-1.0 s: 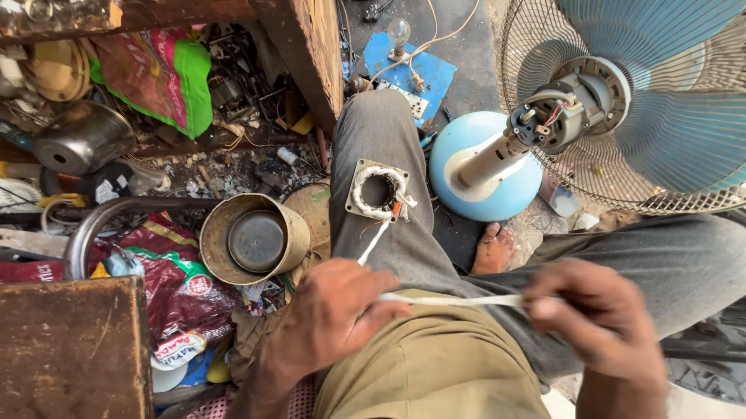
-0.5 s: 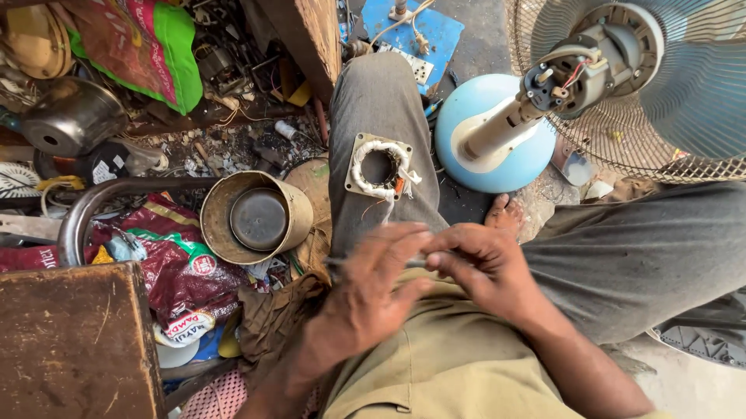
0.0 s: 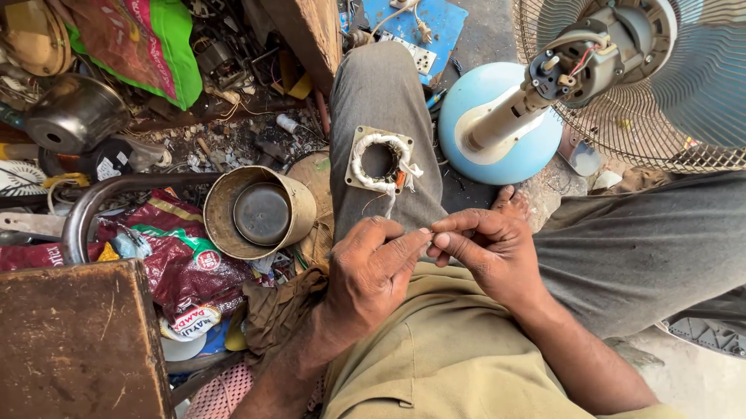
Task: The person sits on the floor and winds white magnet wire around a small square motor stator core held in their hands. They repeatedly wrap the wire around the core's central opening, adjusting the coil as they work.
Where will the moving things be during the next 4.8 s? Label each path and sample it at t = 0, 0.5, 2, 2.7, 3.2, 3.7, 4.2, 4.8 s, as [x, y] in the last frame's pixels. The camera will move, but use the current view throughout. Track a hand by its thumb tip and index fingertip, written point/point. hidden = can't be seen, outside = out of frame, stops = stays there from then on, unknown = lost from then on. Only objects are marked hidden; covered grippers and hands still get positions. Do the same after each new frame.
white binding strip: [389, 209] [391, 211] [375, 239] [377, 240] [380, 219] [398, 123] [405, 136] [408, 139]
left hand: [421, 253]/[422, 231] [423, 253]/[426, 233] [389, 175]/[383, 180] [386, 176]/[395, 166] [388, 228]/[387, 177] [379, 204]/[382, 173] [397, 215]/[397, 198] [399, 210]/[396, 200]
right hand: [442, 237]/[435, 229] [443, 242]/[435, 233] [398, 221]/[399, 217] [424, 203]/[428, 199] [434, 223]/[424, 203] [413, 203]/[410, 195] stops

